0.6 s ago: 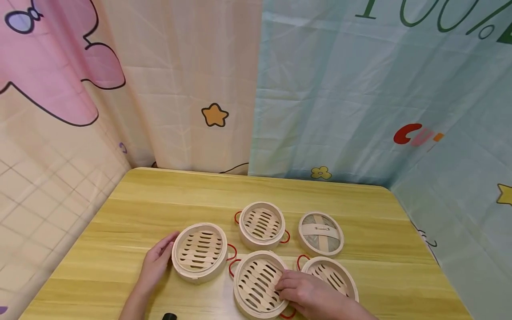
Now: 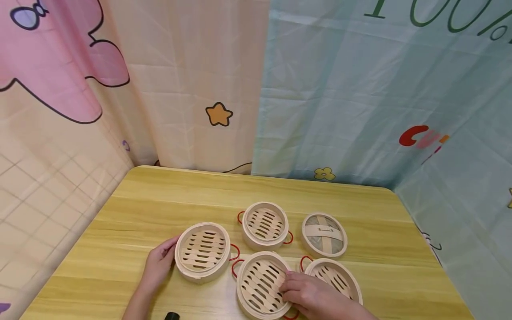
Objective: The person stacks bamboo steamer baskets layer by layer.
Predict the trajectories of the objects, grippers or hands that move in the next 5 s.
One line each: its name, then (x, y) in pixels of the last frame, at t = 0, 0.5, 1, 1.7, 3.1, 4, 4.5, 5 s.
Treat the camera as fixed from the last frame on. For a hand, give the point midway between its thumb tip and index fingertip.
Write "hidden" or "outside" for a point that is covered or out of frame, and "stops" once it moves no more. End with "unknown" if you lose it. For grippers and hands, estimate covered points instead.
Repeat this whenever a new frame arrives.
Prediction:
bamboo steamer basket with red handles: (264, 285) (264, 286) (263, 291) (242, 240) (203, 238) (199, 242) stops
right hand: (282, 306) (282, 305) (283, 319) (253, 270) (206, 260) (202, 269) (225, 253) (222, 249)

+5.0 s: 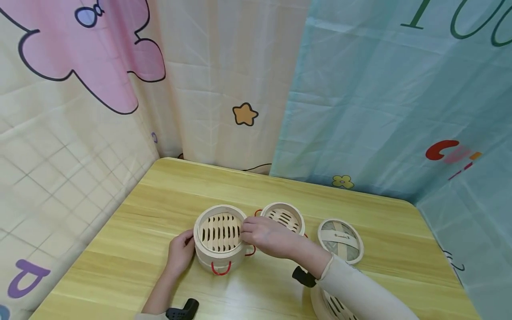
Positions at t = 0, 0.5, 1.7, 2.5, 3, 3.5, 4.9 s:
right hand: (242, 241) (240, 248) (220, 258) (218, 260) (216, 258) (212, 259) (235, 250)

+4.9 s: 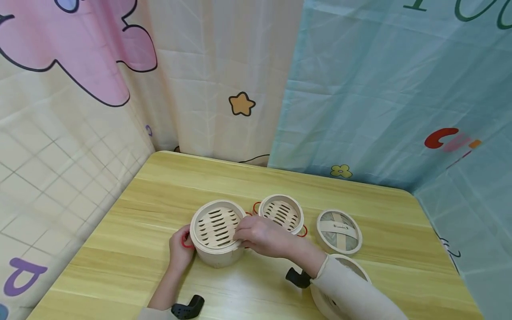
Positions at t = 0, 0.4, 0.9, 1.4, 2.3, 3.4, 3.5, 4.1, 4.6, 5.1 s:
left hand: (194, 230) (192, 232) (193, 230) (193, 230) (192, 233) (175, 216) (173, 216) (184, 216) stops
right hand: (234, 245) (227, 249) (222, 251) (221, 251) (219, 251) (270, 249) (283, 253) (338, 271) (363, 293) (364, 299)

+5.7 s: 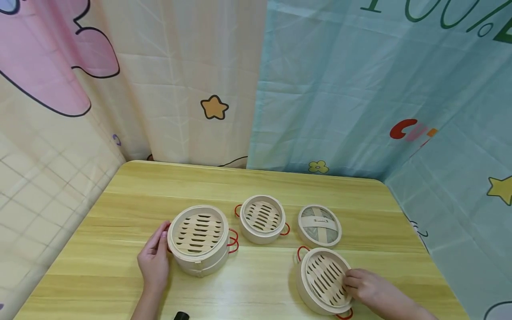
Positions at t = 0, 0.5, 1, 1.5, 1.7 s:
bamboo steamer basket with red handles: (326, 281) (326, 280) (321, 272) (299, 230) (275, 215)
right hand: (345, 292) (344, 297) (343, 291) (321, 248) (302, 231)

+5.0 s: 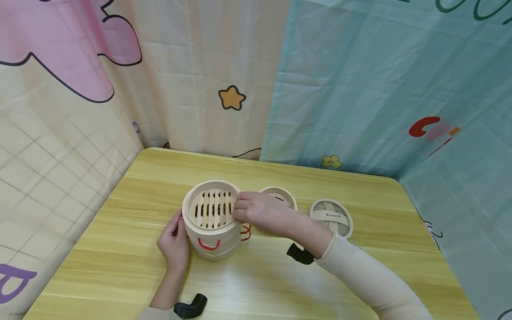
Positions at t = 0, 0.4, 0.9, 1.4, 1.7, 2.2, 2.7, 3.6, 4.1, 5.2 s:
right hand: (236, 218) (235, 220) (229, 227) (220, 234) (213, 233) (210, 234) (236, 220) (226, 228) stops

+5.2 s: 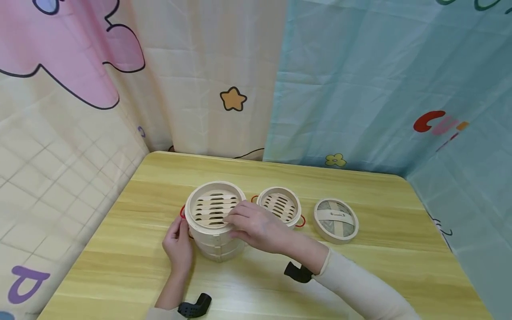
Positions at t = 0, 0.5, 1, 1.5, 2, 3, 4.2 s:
bamboo steamer basket with red handles: (278, 208) (278, 208) (278, 208) (278, 208) (279, 208) (280, 206) (264, 165)
left hand: (181, 217) (170, 212) (171, 197) (183, 199) stops
right hand: (225, 230) (259, 209) (283, 209) (293, 218) (285, 228) (286, 222) (278, 186)

